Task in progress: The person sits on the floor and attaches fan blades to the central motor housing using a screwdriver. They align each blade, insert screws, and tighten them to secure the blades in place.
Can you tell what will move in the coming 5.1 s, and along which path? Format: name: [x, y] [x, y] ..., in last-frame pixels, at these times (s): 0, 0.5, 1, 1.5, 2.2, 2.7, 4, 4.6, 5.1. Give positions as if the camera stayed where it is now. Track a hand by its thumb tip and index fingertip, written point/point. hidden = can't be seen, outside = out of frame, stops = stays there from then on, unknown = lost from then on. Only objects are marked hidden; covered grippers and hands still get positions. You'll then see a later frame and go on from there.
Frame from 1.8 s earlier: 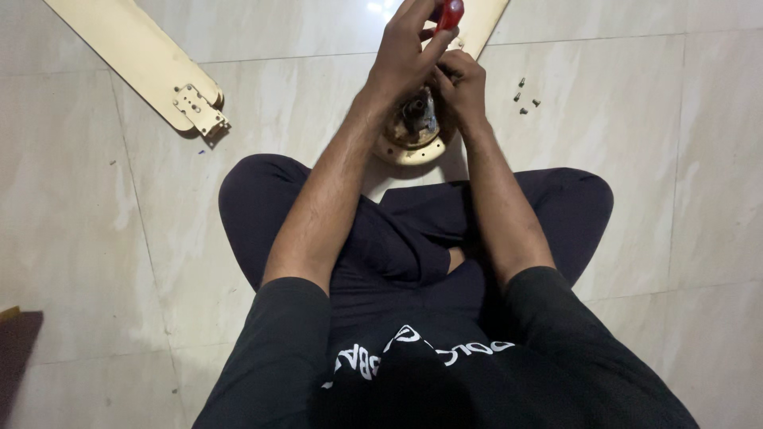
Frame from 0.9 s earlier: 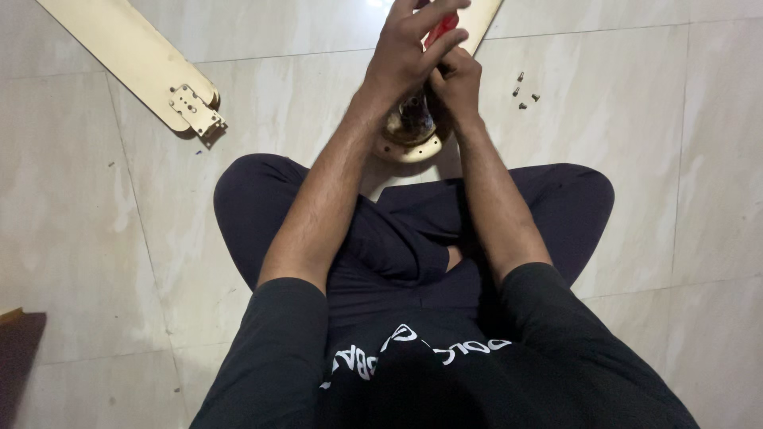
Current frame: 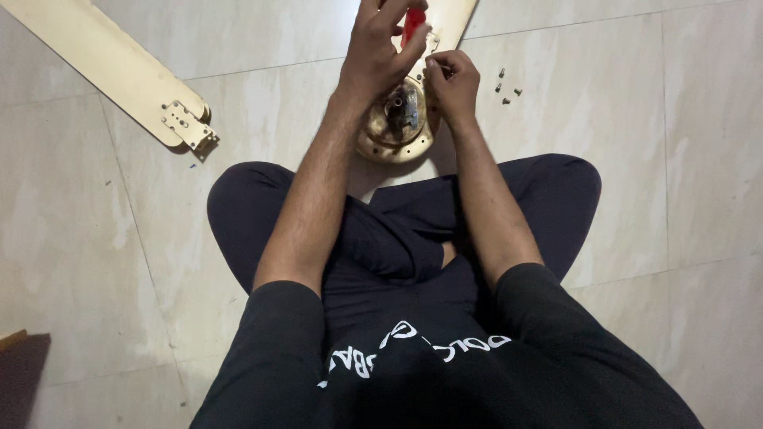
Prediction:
red-handled screwdriver: [412, 26] [416, 23] [412, 26] [423, 38] [416, 23] [409, 21] [410, 31] [411, 28] [406, 19]
left hand: [423, 31]/[418, 8] [416, 31]/[425, 2] [426, 25]/[425, 5] [437, 46]/[430, 7] [428, 28]/[422, 6] [413, 28]/[412, 11] [424, 31]/[417, 3] [407, 34]/[416, 12] [413, 21]/[414, 4]
right hand: [432, 62]/[432, 60] [433, 77]/[456, 51] stops

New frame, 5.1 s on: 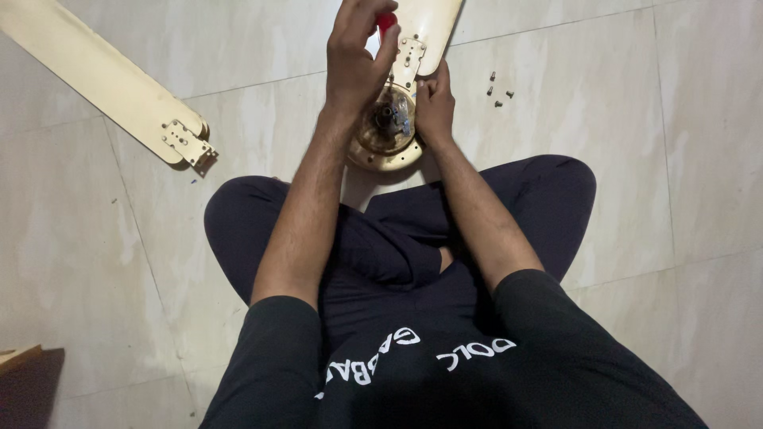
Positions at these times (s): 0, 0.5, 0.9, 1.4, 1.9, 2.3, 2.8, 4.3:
red-handled screwdriver: [386, 24] [388, 40] [395, 41] [393, 37] [395, 39] [391, 36] [387, 31] [388, 45]
left hand: [393, 25]/[393, 9] [402, 31]/[394, 23] [392, 48]/[400, 12] [389, 38]/[402, 7] [410, 35]/[403, 13] [401, 45]/[413, 18] [392, 32]/[396, 6] [395, 38]/[404, 18]

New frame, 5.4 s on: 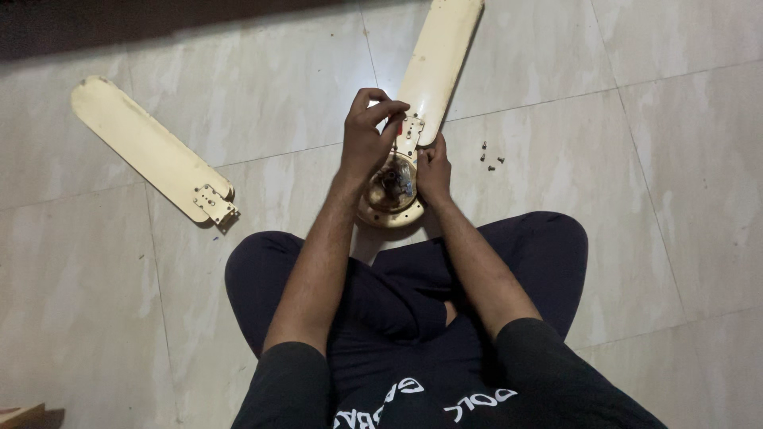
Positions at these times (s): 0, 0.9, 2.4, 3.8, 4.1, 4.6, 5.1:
red-handled screwdriver: [397, 127] [397, 129] [382, 114] [393, 128] [387, 120] [388, 125] [392, 126]
left hand: [403, 118]/[404, 105] [402, 120]/[405, 104] [389, 113]/[383, 100] [396, 131]/[404, 119] [407, 123]/[397, 105] [393, 117]/[395, 103] [399, 124]/[403, 111]

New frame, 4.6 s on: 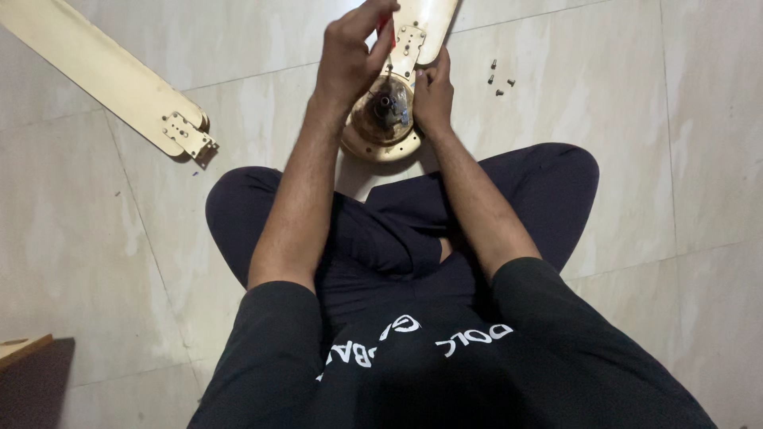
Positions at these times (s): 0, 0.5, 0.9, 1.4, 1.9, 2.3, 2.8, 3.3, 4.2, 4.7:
round cream fan motor housing: [381, 114] [382, 113] [382, 106] [377, 98] [379, 82] [379, 65] [392, 70] [392, 71] [397, 67] [400, 65]
cream fan blade: [428, 21] [428, 21] [428, 21] [437, 15] [534, 26] [485, 11] outside outside outside [222, 5]
left hand: [394, 22]/[397, 2] [401, 32]/[406, 12] outside/[337, 4] [369, 72]/[355, 53] [365, 76]/[339, 68] [367, 64]/[334, 34] [393, 99]/[375, 27] [399, 97]/[368, 34] [407, 89]/[367, 43] [409, 95]/[368, 36]
right hand: [422, 72]/[445, 40] [422, 73]/[443, 39] [415, 71]/[436, 37] [375, 100]/[393, 59] [368, 79]/[410, 53] [368, 63]/[405, 32] [420, 47]/[424, 36] [401, 66]/[416, 32] [405, 72]/[452, 32] [408, 66]/[443, 31]

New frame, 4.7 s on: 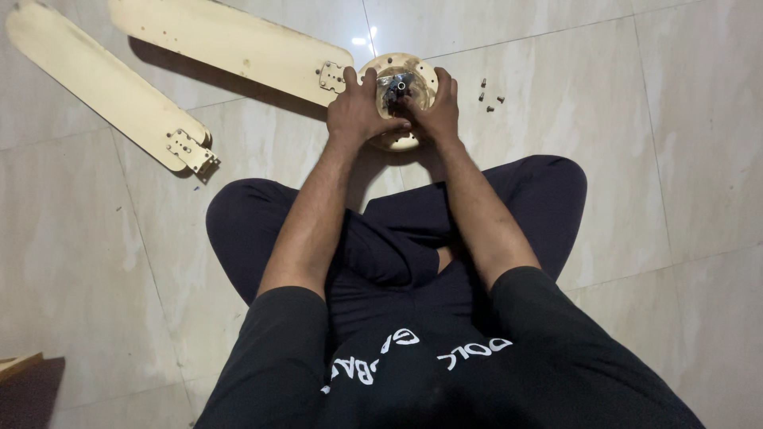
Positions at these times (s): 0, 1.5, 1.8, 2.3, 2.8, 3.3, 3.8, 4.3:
red-handled screwdriver: hidden hidden hidden [358, 61] [207, 151] [224, 219] [181, 197] [309, 68]
round cream fan motor housing: [398, 100] [392, 93] [393, 92] [391, 91] [372, 80] stops
cream fan blade: [229, 45] [236, 13] [237, 12] [230, 13] [219, 7] stops
cream fan blade: [110, 87] [110, 87] [110, 87] [110, 87] [110, 87] [115, 108] [107, 52] outside
left hand: [407, 129]/[368, 74] [400, 122]/[376, 60] [399, 121]/[377, 59] [390, 51]/[370, 37] [180, 101]/[169, 77] [178, 187]/[180, 191] [135, 144]/[125, 137] outside
right hand: [405, 100]/[438, 69] [401, 99]/[440, 67] [402, 98]/[441, 67] [412, 69]/[419, 57] [208, 88]/[209, 89] [192, 159]/[201, 137] [171, 102]/[167, 100] [386, 12]/outside

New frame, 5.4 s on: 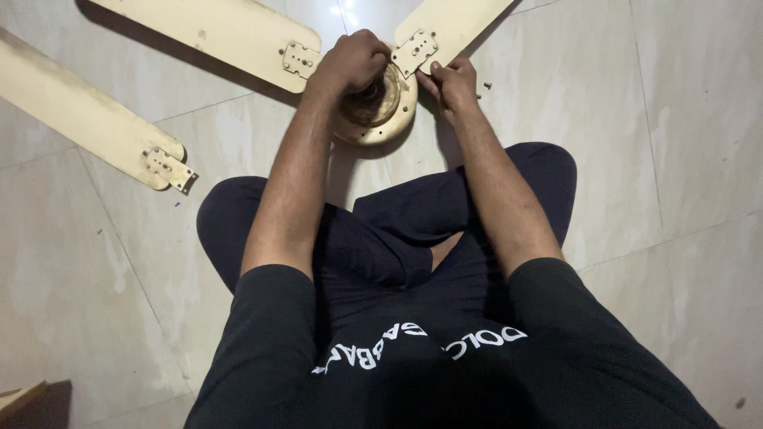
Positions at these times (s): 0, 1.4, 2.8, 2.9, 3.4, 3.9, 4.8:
left hand: [384, 59]/[389, 59] [398, 63]/[381, 52] [396, 55]/[387, 48] stops
right hand: [436, 62]/[437, 61] [421, 71]/[419, 64] [427, 61]/[425, 59] [427, 60]/[425, 59] [427, 63]/[426, 60] [420, 68]/[419, 63] [428, 62]/[424, 58]

